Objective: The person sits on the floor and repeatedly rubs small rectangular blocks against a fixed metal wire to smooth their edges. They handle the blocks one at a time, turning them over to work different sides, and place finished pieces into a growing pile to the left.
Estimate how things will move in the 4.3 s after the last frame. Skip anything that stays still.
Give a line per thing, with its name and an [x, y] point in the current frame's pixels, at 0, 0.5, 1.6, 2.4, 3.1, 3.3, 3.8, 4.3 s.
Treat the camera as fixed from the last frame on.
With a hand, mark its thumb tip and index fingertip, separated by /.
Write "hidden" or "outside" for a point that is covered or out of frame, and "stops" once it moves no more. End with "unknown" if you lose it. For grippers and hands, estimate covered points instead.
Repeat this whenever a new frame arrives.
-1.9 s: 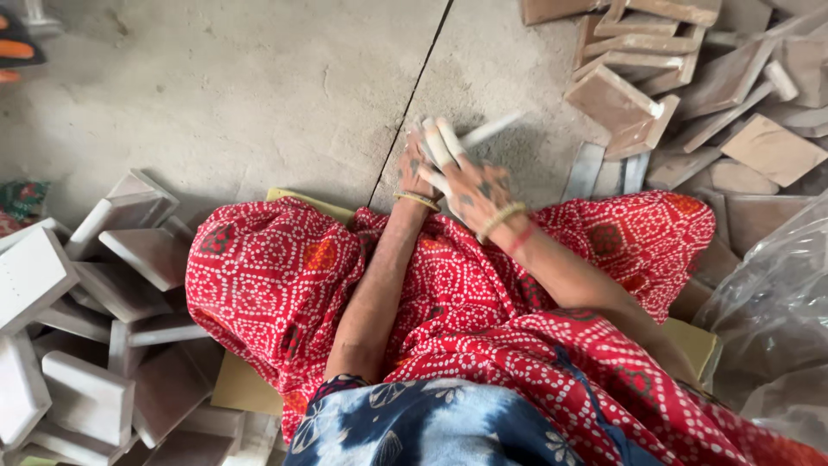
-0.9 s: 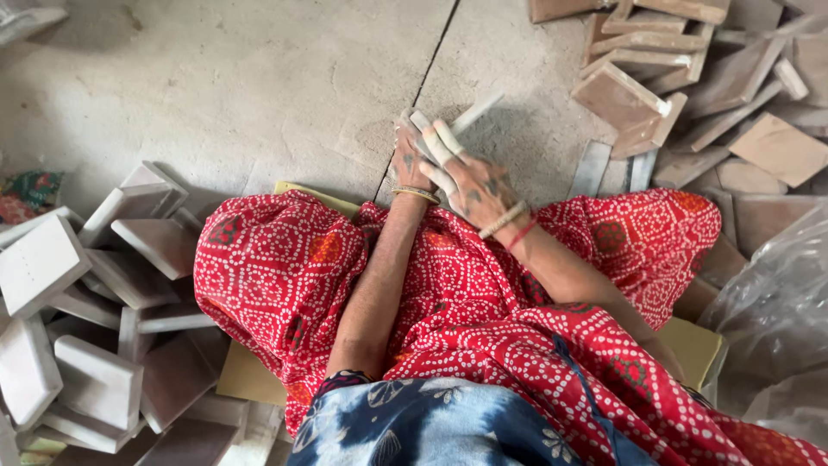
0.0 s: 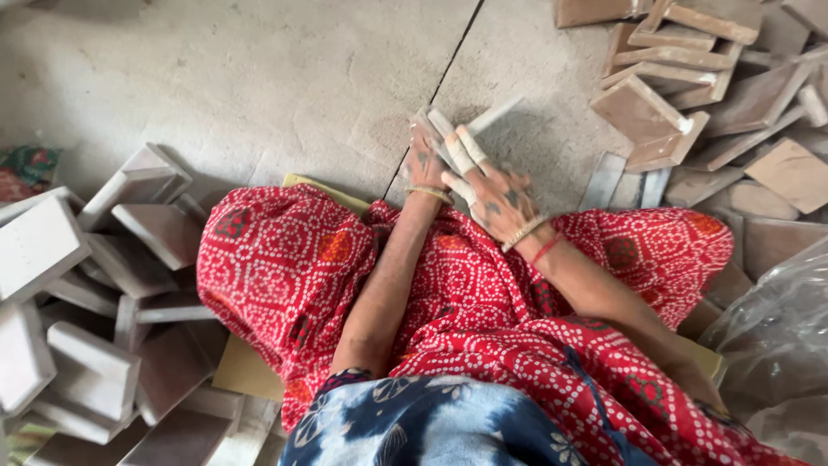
left hand: [441, 125]/[434, 121] [449, 130]/[425, 108] [438, 137]/[433, 121] [444, 158]/[438, 128] [450, 148]/[448, 129] [455, 151]/[455, 131] [456, 151]/[457, 136] [444, 147]/[442, 123]
right hand: [466, 183]/[457, 152] [459, 172]/[449, 150] [454, 170]/[447, 142] [502, 192]/[506, 161] [462, 180]/[456, 146] [473, 178]/[469, 145] [468, 173]/[469, 140] [496, 193]/[488, 172]

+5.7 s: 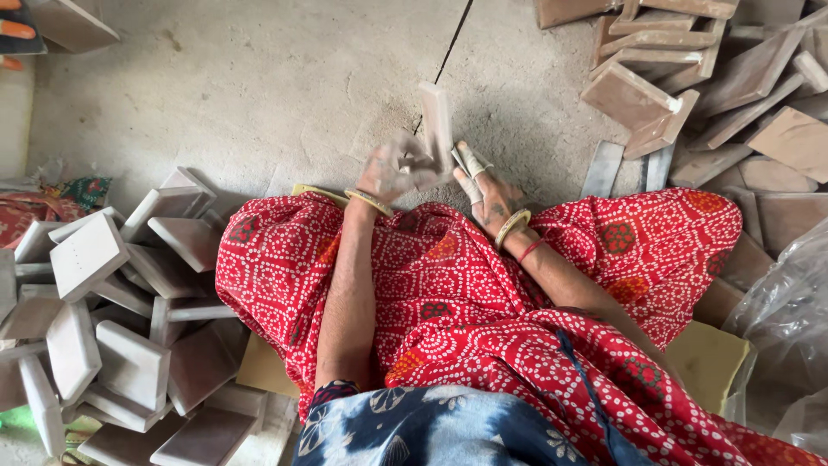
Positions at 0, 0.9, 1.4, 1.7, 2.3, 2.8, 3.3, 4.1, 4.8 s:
T-shaped grey-brown stone piece: [433, 133] [428, 139] [415, 151] [413, 153] [417, 149] [410, 144] [432, 129] [442, 134] [427, 134]
small folded sandpaper pad: [459, 159] [471, 166] [446, 162] [443, 172] [447, 161] [437, 167] [494, 138] [475, 115] [482, 157]
left hand: [434, 177]/[419, 155] [400, 156]/[427, 121] [395, 175]/[417, 153] [395, 178]/[411, 153] [396, 174]/[407, 149] [395, 164]/[404, 141] [430, 131]/[421, 115] [441, 126]/[428, 116] [425, 125]/[413, 116]
right hand: [461, 174]/[462, 148] [467, 174]/[461, 159] [450, 185]/[444, 143] [446, 185]/[439, 169] [447, 179]/[438, 169] [443, 177]/[441, 160] [485, 152]/[491, 125] [485, 149]/[486, 122] [505, 171]/[500, 152]

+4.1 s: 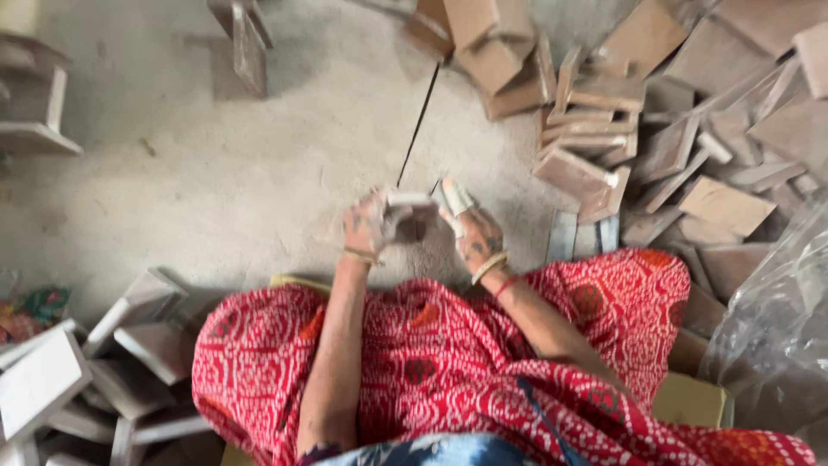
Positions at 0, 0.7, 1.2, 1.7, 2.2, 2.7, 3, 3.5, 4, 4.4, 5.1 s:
T-shaped grey-brown stone piece: [411, 211] [398, 213] [415, 207] [410, 200] [426, 215] [428, 202] [417, 188] [412, 189] [407, 202] stops
small folded sandpaper pad: [440, 192] [450, 227] [433, 189] [502, 209] [462, 190] [467, 178] [514, 203] [482, 213] [418, 231] [422, 236] [424, 240]
left hand: [410, 204]/[397, 195] [396, 205]/[383, 197] [419, 209]/[407, 192] [402, 202]/[377, 177] [422, 212]/[402, 178] [419, 196]/[404, 174] [384, 179]/[369, 169] [394, 195]/[386, 197] [382, 201]/[373, 199] stops
right hand: [453, 221]/[451, 197] [473, 238]/[467, 221] [456, 223]/[451, 205] [497, 224]/[496, 214] [475, 209]/[471, 188] [487, 205]/[471, 187] [508, 212]/[507, 202] [482, 229]/[484, 205] [451, 253]/[417, 243] [447, 258]/[422, 252] [443, 269]/[427, 247]

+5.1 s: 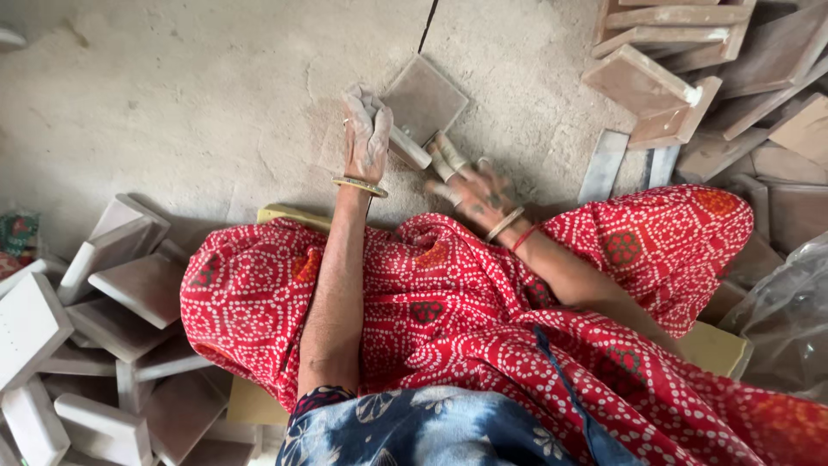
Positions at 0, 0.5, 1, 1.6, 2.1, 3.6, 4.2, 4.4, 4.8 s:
T-shaped grey-brown stone piece: [419, 107] [421, 115] [422, 121] [407, 130] [415, 126] [419, 128] [421, 126] stops
small folded sandpaper pad: [436, 148] [437, 150] [456, 140] [425, 92] [402, 109] [437, 83] [447, 113] [418, 129] [426, 147]
left hand: [384, 109]/[374, 98] [401, 122]/[367, 101] [403, 129]/[359, 90] [397, 114]/[359, 86] [387, 116]/[356, 85] [395, 116]/[368, 84] stops
right hand: [455, 182]/[438, 157] [466, 192]/[439, 180] [475, 163]/[459, 129] [446, 154]/[426, 126] [442, 154]/[425, 128] [467, 139]/[451, 109] [464, 159]/[440, 125] [446, 166]/[423, 134] [453, 176]/[427, 148]

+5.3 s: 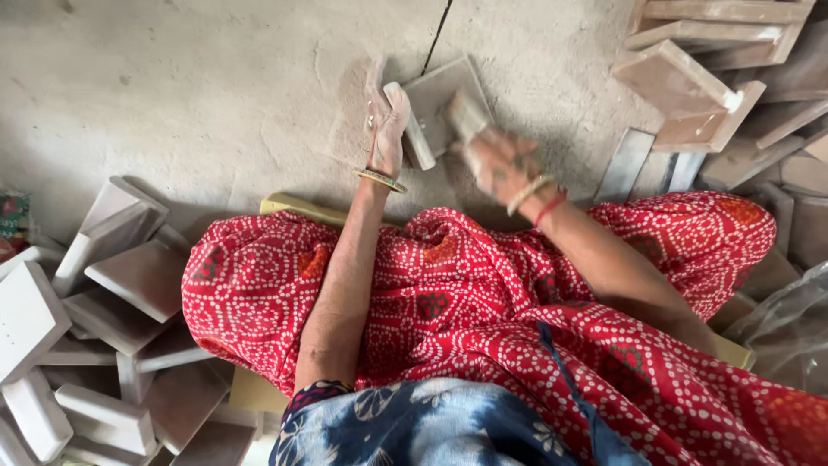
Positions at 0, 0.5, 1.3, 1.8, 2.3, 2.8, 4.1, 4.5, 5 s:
T-shaped grey-brown stone piece: [435, 113] [429, 113] [392, 108] [401, 124] [398, 116] [403, 120] [404, 104] [402, 121] [412, 110]
small folded sandpaper pad: [455, 113] hidden hidden hidden [445, 94] [442, 85] [450, 126] [451, 109] [436, 84]
left hand: [398, 97]/[379, 64] [391, 100]/[370, 67] [365, 82]/[344, 45] [377, 82]/[359, 51] [378, 75]/[366, 44] [386, 78]/[373, 45] [384, 101]/[371, 71] [394, 150]/[379, 108] [432, 136]/[440, 96]
right hand: [473, 163]/[455, 139] [473, 141]/[465, 119] [453, 97]/[406, 67] [462, 121]/[425, 89] [442, 136]/[409, 99] [458, 125]/[424, 91] [445, 156]/[431, 131] [444, 140]/[447, 110] [427, 120]/[432, 75]

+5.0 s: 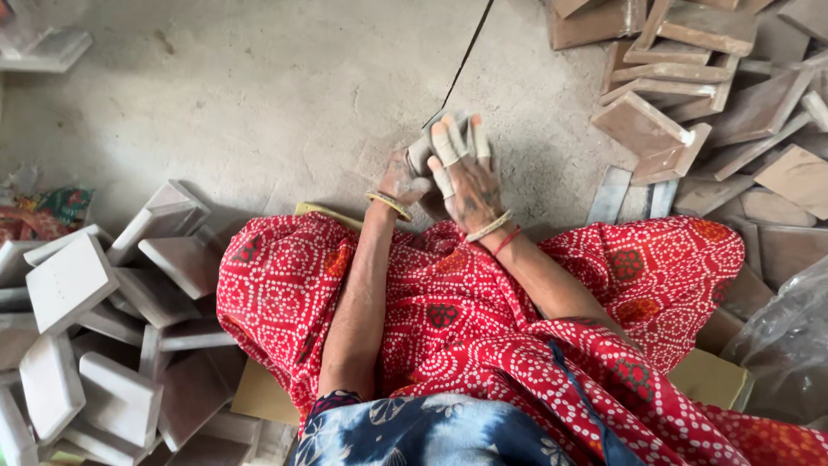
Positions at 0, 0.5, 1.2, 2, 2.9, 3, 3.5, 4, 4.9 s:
T-shaped grey-brown stone piece: [424, 155] [393, 160] [408, 160] [417, 140] [410, 149] [419, 149] [419, 145] [430, 145] [432, 142]
small folded sandpaper pad: [446, 132] [442, 123] [437, 110] [453, 134] [436, 151] [434, 153] [425, 162] [446, 161] [415, 161]
left hand: [441, 178]/[449, 146] [414, 177]/[419, 148] [420, 170]/[419, 147] [417, 146]/[409, 116] [349, 121]/[388, 117] [359, 122]/[398, 118] [381, 126]/[404, 118] [404, 127]/[410, 133] [391, 125]/[404, 113]
right hand: [438, 161]/[444, 125] [416, 161]/[412, 124] [444, 140]/[431, 100] [449, 153]/[440, 129] [372, 175]/[383, 154] [377, 176]/[390, 173] [411, 184]/[426, 166] [451, 201]/[450, 162] [440, 190]/[429, 158]

